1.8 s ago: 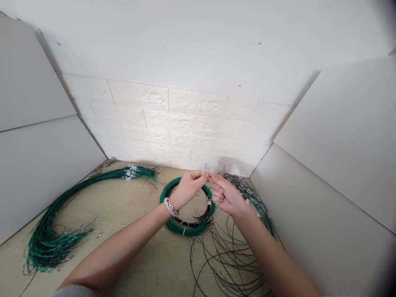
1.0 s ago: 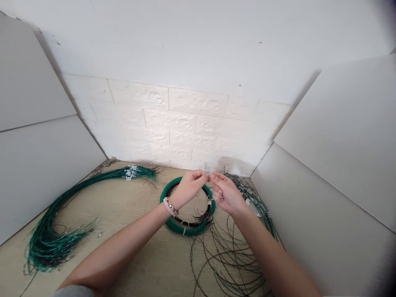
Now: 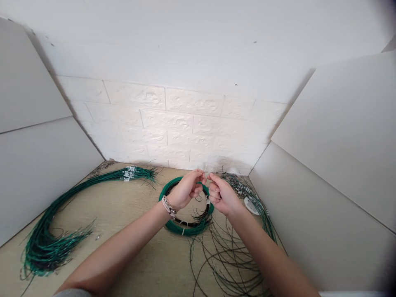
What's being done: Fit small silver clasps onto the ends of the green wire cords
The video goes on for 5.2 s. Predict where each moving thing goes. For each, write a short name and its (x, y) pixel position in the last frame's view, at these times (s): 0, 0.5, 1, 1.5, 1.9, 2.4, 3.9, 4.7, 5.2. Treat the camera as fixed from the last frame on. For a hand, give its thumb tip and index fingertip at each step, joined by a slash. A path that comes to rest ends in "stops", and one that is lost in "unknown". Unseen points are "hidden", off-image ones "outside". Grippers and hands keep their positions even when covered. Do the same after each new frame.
left hand: (203, 172)/(205, 178) (206, 174)/(208, 177) (205, 171)/(207, 172) (207, 175)/(207, 175) (209, 176)/(209, 176) (207, 175)/(207, 175) (209, 178)/(208, 177) (207, 174)/(208, 174) (210, 177)/(208, 170)
right hand: (210, 174)/(209, 179) (196, 185)/(193, 187) (204, 181)/(202, 185) (210, 182)/(208, 188) (210, 183)/(210, 189) (209, 178)/(208, 182) (213, 179)/(212, 184) (212, 177)/(209, 180) (212, 179)/(210, 184)

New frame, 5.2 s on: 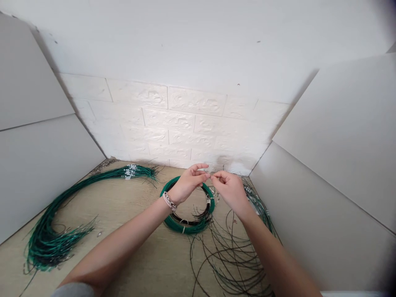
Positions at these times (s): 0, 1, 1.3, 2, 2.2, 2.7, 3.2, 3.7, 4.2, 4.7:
thin green and black wire cord with silver clasps: (211, 175) (212, 179) (212, 180) (212, 184) (214, 188) (212, 194) (213, 195) (212, 195) (210, 191) (207, 188)
left hand: (211, 176)/(209, 169) (208, 171)/(208, 174) (208, 172)/(208, 176) (211, 177)/(213, 179) (216, 184)/(217, 191) (216, 187)/(216, 195) (216, 187)/(216, 195) (215, 188)/(217, 194) (214, 183)/(216, 188) (212, 176)/(213, 183)
right hand: (213, 178)/(211, 183) (220, 174)/(214, 173) (220, 176)/(221, 168) (216, 169)/(214, 172) (212, 170)/(210, 170) (212, 171)/(203, 170) (211, 172)/(205, 170) (211, 172)/(202, 173) (211, 179)/(204, 173) (211, 178)/(206, 167)

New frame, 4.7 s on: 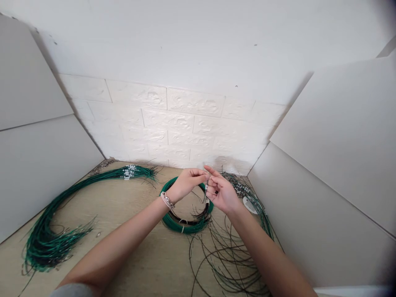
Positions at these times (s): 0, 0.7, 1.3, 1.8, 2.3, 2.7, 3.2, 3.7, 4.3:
left hand: (211, 177)/(212, 183) (210, 180)/(211, 184) (208, 177)/(209, 179) (206, 176)/(207, 178) (213, 182)/(211, 186) (213, 180)/(210, 187) (212, 184)/(209, 189) (212, 186)/(207, 191) (212, 188)/(210, 194)
right hand: (210, 178)/(205, 167) (209, 178)/(206, 169) (209, 175)/(207, 172) (209, 178)/(205, 177) (214, 173)/(213, 177) (213, 175)/(213, 179) (212, 181)/(210, 183) (212, 183)/(210, 186) (212, 187)/(212, 190)

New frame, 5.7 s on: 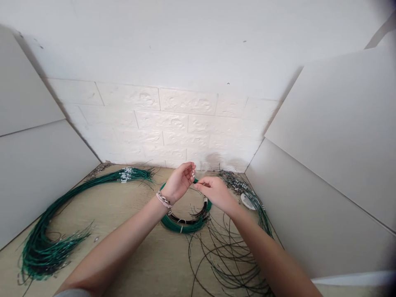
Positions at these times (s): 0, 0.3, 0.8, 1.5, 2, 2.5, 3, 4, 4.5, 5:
thin green and black wire cord with silver clasps: (196, 180) (196, 178) (199, 174) (205, 171) (204, 174) (204, 177) stops
left hand: (192, 165)/(193, 165) (191, 165)/(190, 166) (193, 165)/(194, 165) (196, 168)/(198, 169) (202, 175)/(204, 175) (203, 176)/(204, 180) (204, 177)/(204, 183) (203, 178)/(204, 182) (203, 180)/(205, 184) (203, 178)/(204, 182)
right hand: (196, 186)/(196, 192) (198, 183)/(198, 189) (201, 181)/(202, 187) (207, 179)/(208, 184) (207, 176)/(204, 178) (207, 180)/(207, 184) (208, 183)/(208, 187) (209, 183)/(209, 187) (209, 183)/(209, 188) (207, 181)/(205, 185)

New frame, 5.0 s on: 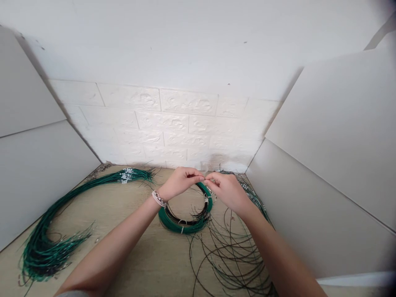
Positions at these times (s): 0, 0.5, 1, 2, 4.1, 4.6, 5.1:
thin green and black wire cord with silver clasps: (205, 179) (202, 176) (199, 173) (201, 174) (259, 125) hidden hidden
left hand: (204, 178)/(205, 182) (203, 176)/(201, 182) (195, 162)/(191, 170) (203, 173)/(201, 177) (190, 218)/(189, 223) (191, 220)/(194, 219) (190, 203)/(191, 207)
right hand: (208, 181)/(205, 185) (204, 181)/(203, 181) (206, 184)/(204, 184) (205, 180)/(202, 185) (365, 17)/(329, 35) unknown

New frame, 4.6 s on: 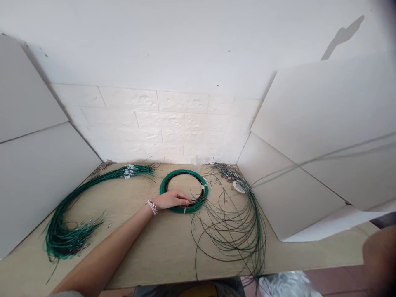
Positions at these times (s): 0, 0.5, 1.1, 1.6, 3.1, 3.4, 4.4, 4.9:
left hand: (190, 204)/(193, 205) (188, 191)/(190, 195) (188, 190)/(189, 196) (189, 193)/(189, 199) (198, 190)/(199, 196) (198, 192)/(199, 196) (199, 193)/(200, 192) (198, 179)/(200, 178)

